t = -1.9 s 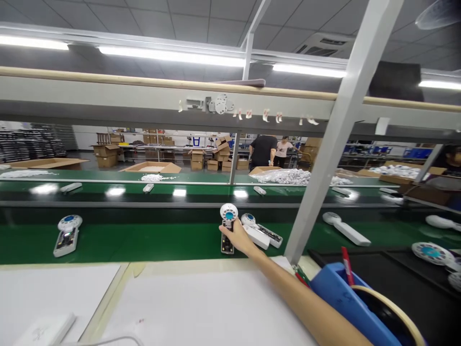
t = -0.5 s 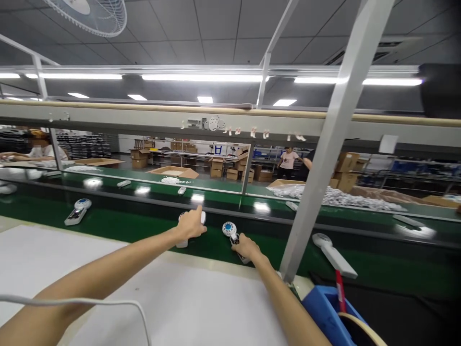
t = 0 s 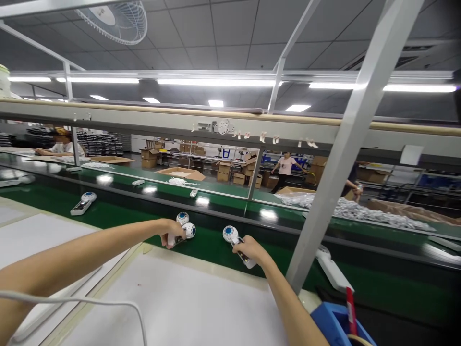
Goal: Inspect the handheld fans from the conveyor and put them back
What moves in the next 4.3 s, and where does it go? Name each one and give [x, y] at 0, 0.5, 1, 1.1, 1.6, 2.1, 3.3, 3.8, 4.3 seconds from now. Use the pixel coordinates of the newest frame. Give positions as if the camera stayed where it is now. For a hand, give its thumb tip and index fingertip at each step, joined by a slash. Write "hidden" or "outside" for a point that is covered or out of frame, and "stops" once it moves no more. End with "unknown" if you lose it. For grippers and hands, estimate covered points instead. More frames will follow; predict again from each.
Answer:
white handheld fan: [181, 235] [195, 178] [188, 185] [188, 185] [183, 184] [179, 184] [185, 188] [135, 186] [184, 207]
white handheld fan: [238, 246] [241, 199] [231, 188] [228, 189] [223, 191] [222, 193] [219, 196] [228, 205] [237, 213]
left hand: [190, 232]/[183, 237] [199, 191]/[204, 186] [200, 207]/[200, 186] [200, 207]/[201, 187] [199, 205]/[198, 185] [196, 203]/[196, 185] [197, 204]/[199, 189] [160, 181]/[156, 184] [188, 200]/[187, 201]
right hand: [233, 247]/[239, 243] [240, 206]/[239, 193] [228, 203]/[242, 178] [225, 203]/[239, 178] [221, 205]/[234, 180] [219, 209]/[231, 182] [217, 204]/[226, 185] unknown

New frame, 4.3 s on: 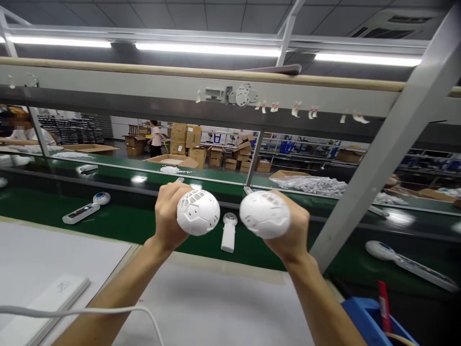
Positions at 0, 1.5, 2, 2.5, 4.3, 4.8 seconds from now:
white handheld fan: [194, 210] hidden outside stops
white handheld fan: [267, 214] [113, 215] stops
white handheld fan: [229, 233] [229, 233] [213, 226] [193, 229] [117, 176] [135, 177]
white handheld fan: [408, 264] [408, 264] [408, 264] [408, 264] [408, 264] [306, 225]
right hand: [246, 212]/[256, 209] [237, 228]/[237, 220] [251, 220]/[248, 214] [257, 222]/[257, 218] unknown

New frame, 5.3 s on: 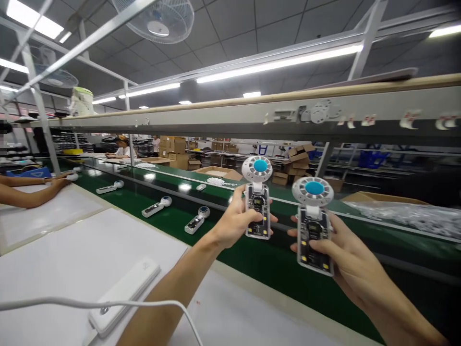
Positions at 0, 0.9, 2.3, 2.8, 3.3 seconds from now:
white handheld fan: [257, 197] [271, 202] [270, 203] [204, 196] [237, 200]
white handheld fan: [314, 225] [328, 223] [338, 220] [365, 246] [400, 280]
left hand: [267, 215]/[255, 188] [279, 226]/[269, 192] [283, 224]/[270, 198] [226, 188]/[217, 191] [257, 206]/[245, 202]
right hand: [301, 234]/[302, 210] [320, 242]/[320, 201] [324, 236]/[334, 201] unknown

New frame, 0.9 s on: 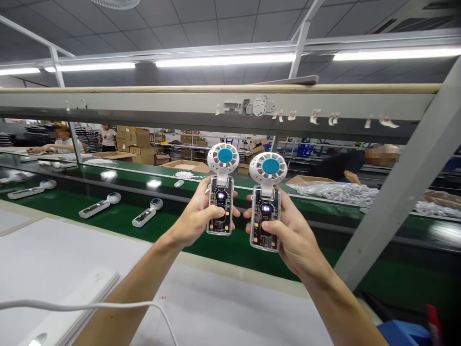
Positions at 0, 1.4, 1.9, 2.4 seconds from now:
white handheld fan: [222, 188] [220, 190] [144, 188] [189, 190]
white handheld fan: [267, 201] [273, 197] [288, 215] [307, 235]
left hand: [229, 209]/[223, 180] [232, 206]/[223, 185] [177, 179]/[168, 182] [212, 193]/[202, 191]
right hand: [260, 217]/[263, 184] [263, 212]/[272, 182] unknown

